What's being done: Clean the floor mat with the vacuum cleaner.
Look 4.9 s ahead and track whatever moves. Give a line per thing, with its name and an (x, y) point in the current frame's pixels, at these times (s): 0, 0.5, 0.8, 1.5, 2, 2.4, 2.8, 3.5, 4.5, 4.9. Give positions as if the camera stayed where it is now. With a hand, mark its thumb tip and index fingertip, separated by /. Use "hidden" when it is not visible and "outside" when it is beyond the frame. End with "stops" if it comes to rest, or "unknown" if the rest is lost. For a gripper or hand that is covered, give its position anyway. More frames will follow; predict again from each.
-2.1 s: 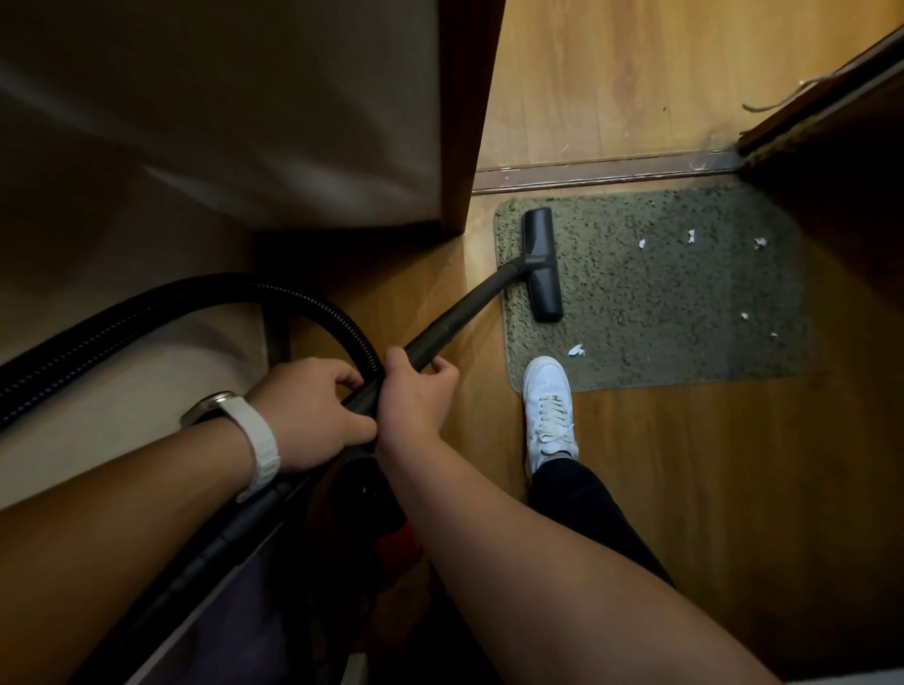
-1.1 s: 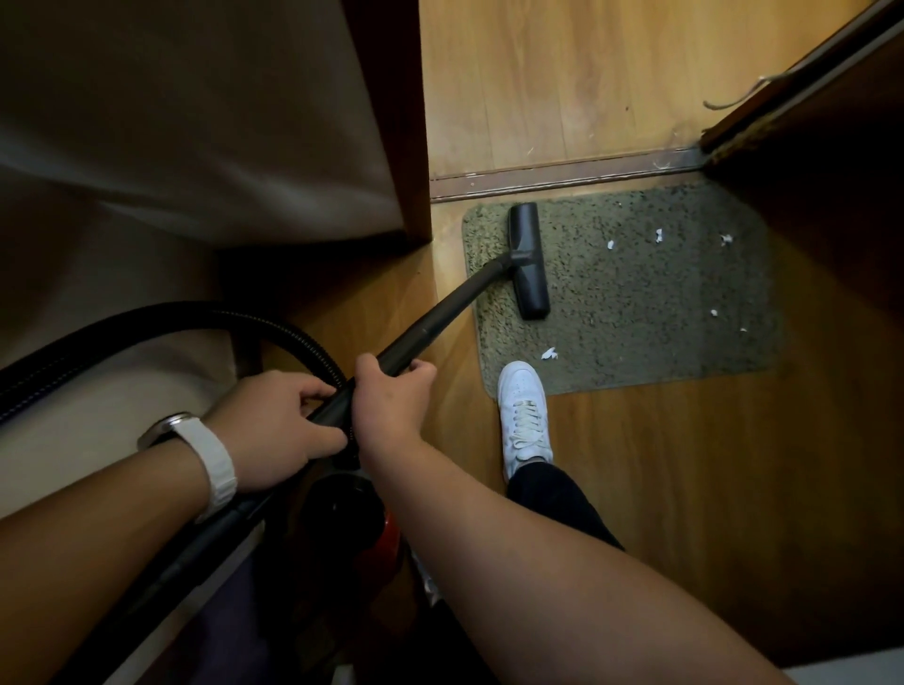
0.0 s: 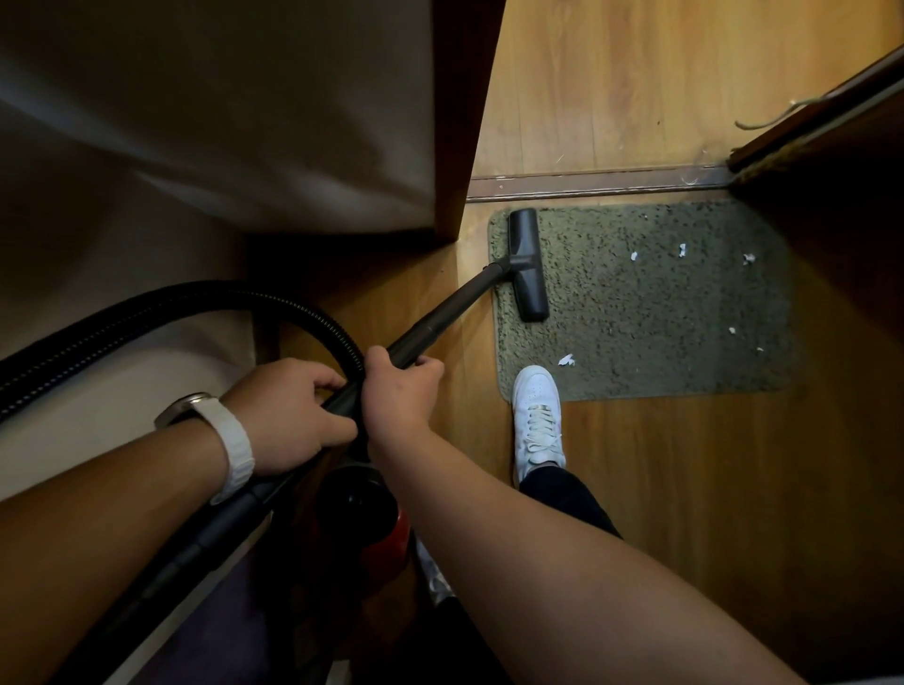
black vacuum wand with floor nozzle: (428, 329) (446, 318) (487, 307) (440, 348) (413, 372) (425, 381) (439, 369) (606, 314) (718, 279) (674, 292)
left hand: (357, 430)/(356, 394) (381, 415)/(381, 397) (425, 394)/(420, 388) (356, 461)/(364, 443) (322, 493)/(335, 466) (337, 501)/(352, 472) (353, 481)/(362, 466) (552, 390)/(552, 383) (668, 340)/(677, 335) (621, 356)/(621, 323)
right hand: (373, 351)/(407, 356) (396, 339)/(423, 348) (442, 332)/(460, 338) (380, 377)/(406, 382) (352, 397)/(378, 403) (364, 407)/(387, 413) (379, 392)/(404, 401) (555, 330)/(569, 341) (670, 290)/(678, 307) (625, 300)/(634, 317)

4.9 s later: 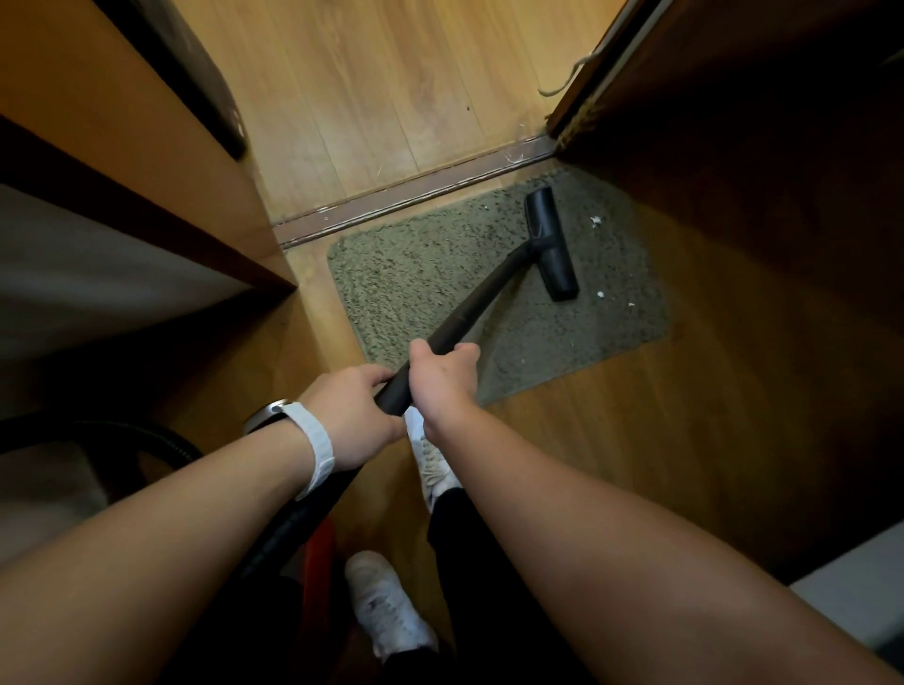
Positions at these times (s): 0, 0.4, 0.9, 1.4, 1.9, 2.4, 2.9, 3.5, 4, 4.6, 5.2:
black vacuum wand with floor nozzle: (458, 322) (435, 339) (498, 296) (545, 268) (510, 301) (444, 349) (440, 354) (477, 337) (444, 381) (451, 398) (523, 366)
left hand: (404, 419)/(408, 375) (377, 442)/(378, 381) (445, 382)/(459, 366) (497, 347)/(492, 321) (429, 412)/(430, 371) (370, 470)/(367, 415) (345, 475)/(365, 422) (396, 437)/(401, 397) (345, 497)/(355, 435) (350, 517)/(357, 453) (437, 460)/(441, 419)
right hand: (415, 343)/(443, 349) (397, 361)/(425, 365) (464, 316)/(483, 324) (507, 285)/(526, 298) (474, 313)/(506, 322) (399, 367)/(436, 369) (397, 368)/(435, 371) (433, 347)/(472, 352) (395, 399)/(438, 397) (404, 413)/(441, 414) (483, 376)/(514, 385)

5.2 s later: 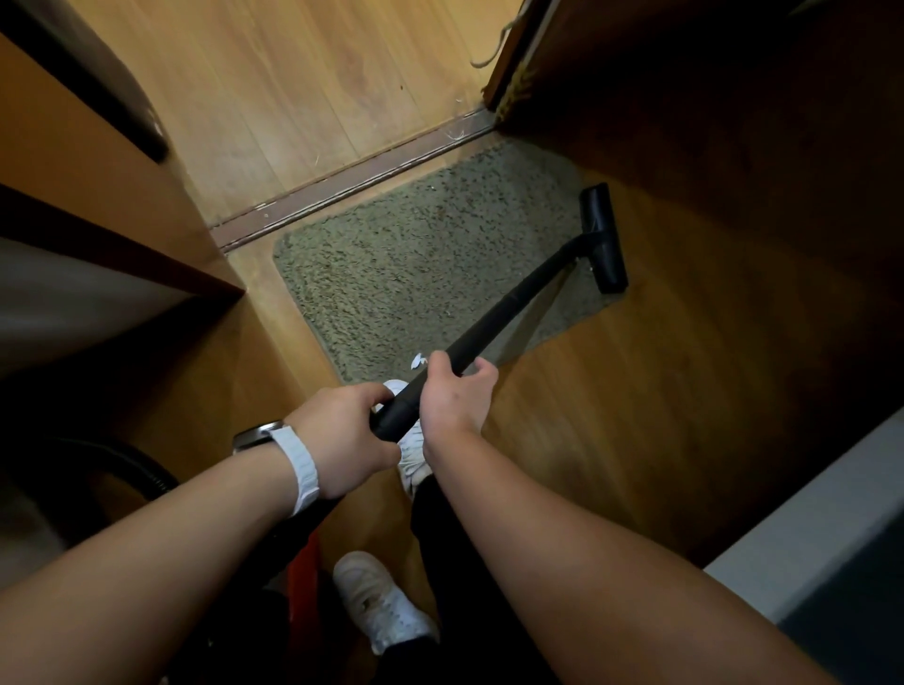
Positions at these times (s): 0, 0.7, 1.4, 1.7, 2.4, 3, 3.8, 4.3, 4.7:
black vacuum wand with floor nozzle: (477, 336) (412, 388) (459, 364) (471, 355) (421, 388) (422, 393) (477, 357) (486, 355) (450, 370)
left hand: (398, 442)/(399, 400) (290, 519)/(306, 452) (356, 478)/(363, 428) (374, 460)/(381, 415) (307, 510)/(321, 448) (309, 516)/(322, 455) (377, 467)/(381, 430) (390, 461)/(391, 423) (337, 492)/(343, 443)
right hand: (439, 352)/(473, 358) (357, 408)/(401, 413) (413, 384)/(442, 391) (424, 367)/(457, 377) (371, 404)/(411, 411) (373, 406)/(410, 411) (433, 371)/(462, 383) (439, 365)/(469, 378) (398, 386)/(434, 396)

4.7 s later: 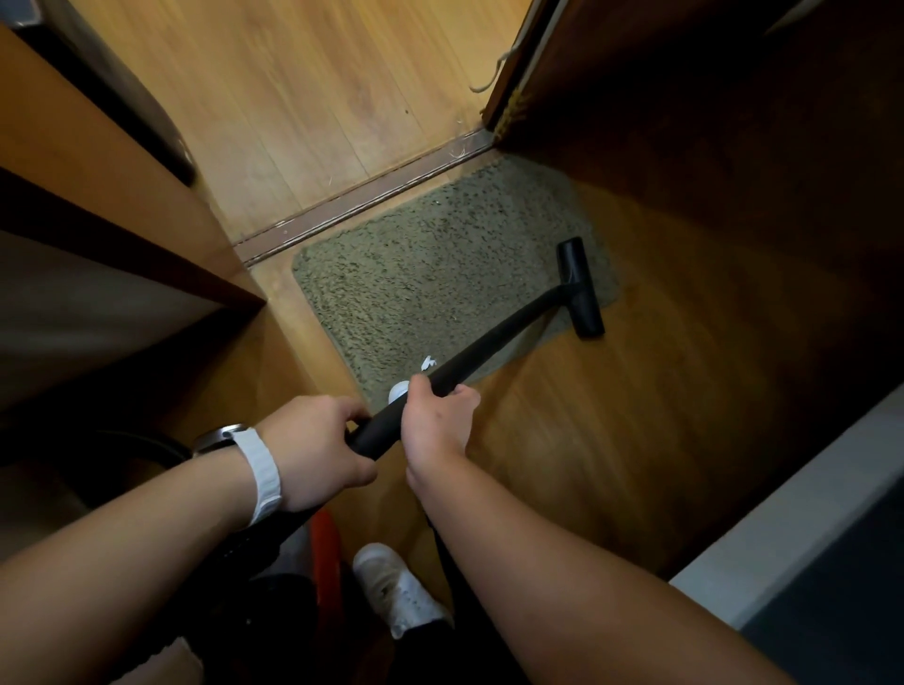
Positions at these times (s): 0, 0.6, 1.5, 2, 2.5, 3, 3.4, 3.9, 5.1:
black vacuum wand with floor nozzle: (463, 363) (473, 352) (492, 364) (492, 349) (482, 298) (466, 338) (495, 317) (522, 300) (491, 302)
left hand: (374, 465)/(376, 425) (390, 445)/(391, 411) (411, 453)/(408, 430) (420, 438)/(418, 414) (425, 395)/(428, 376) (394, 443)/(399, 411) (438, 410)/(428, 395) (470, 385)/(459, 374) (437, 392)/(427, 352)
right hand: (419, 378)/(449, 388) (432, 362)/(460, 375) (452, 377)/(476, 389) (454, 360)/(480, 368) (447, 312)/(476, 319) (425, 357)/(454, 361) (458, 330)/(482, 338) (480, 308)/(500, 321) (443, 309)/(481, 319)

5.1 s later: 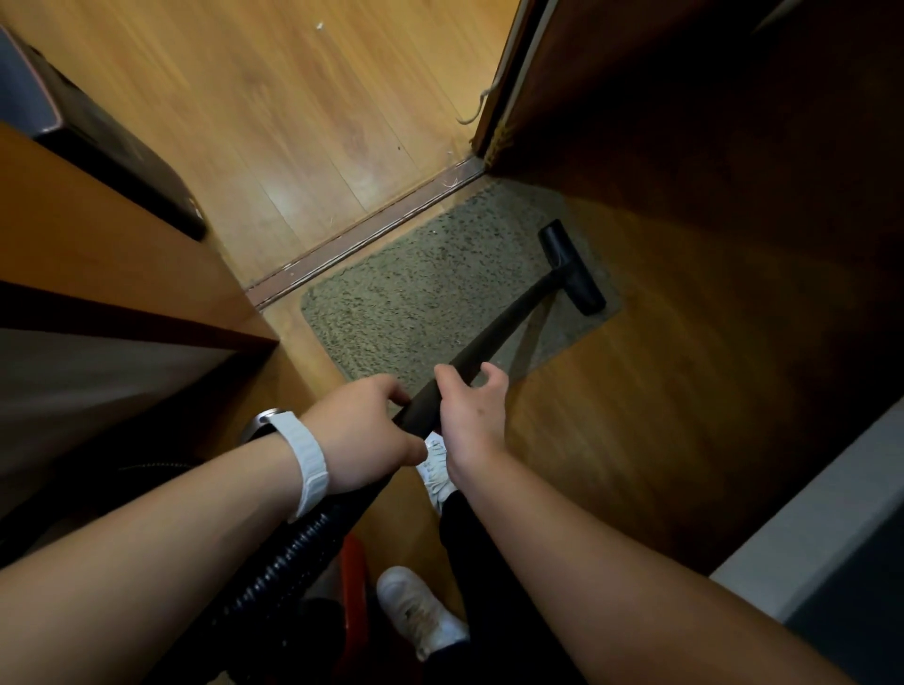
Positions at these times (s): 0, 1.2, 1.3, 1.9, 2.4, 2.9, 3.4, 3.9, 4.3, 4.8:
black vacuum wand with floor nozzle: (475, 353) (495, 345) (485, 356) (486, 360) (512, 329) (486, 356) (383, 454) (256, 595) (165, 647) (144, 654)
left hand: (425, 449)/(416, 408) (442, 439)/(442, 400) (428, 455)/(428, 416) (430, 459)/(430, 417) (455, 417)/(455, 379) (426, 454)/(425, 411) (290, 602)/(301, 537) outside outside outside
right hand: (431, 362)/(471, 362) (455, 362)/(485, 365) (442, 371)/(474, 375) (451, 377)/(480, 379) (474, 349)/(499, 350) (451, 374)/(476, 377) (332, 476)/(371, 466) (178, 630)/(237, 595) outside/(155, 641) outside/(135, 655)

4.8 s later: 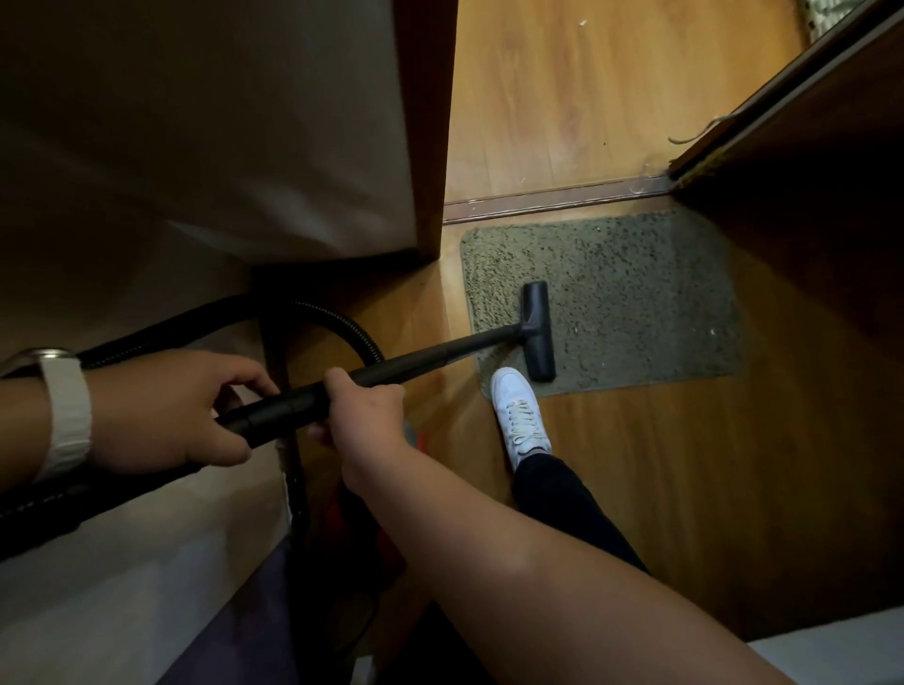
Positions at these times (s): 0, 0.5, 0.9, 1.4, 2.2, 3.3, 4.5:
black vacuum wand with floor nozzle: (401, 367) (399, 369) (397, 374) (465, 359) (415, 366) (456, 355) (446, 356)
left hand: (250, 457)/(288, 403) (254, 457)/(289, 405) (257, 457)/(289, 408) (363, 431)/(383, 390) (274, 448)/(306, 400) (348, 427)/(374, 385) (336, 433)/(362, 389)
right hand: (328, 372)/(364, 380) (330, 375)/(362, 386) (330, 380)/(358, 389) (413, 358)/(426, 374) (346, 370)/(372, 386) (393, 354)/(412, 371) (385, 355)/(407, 372)

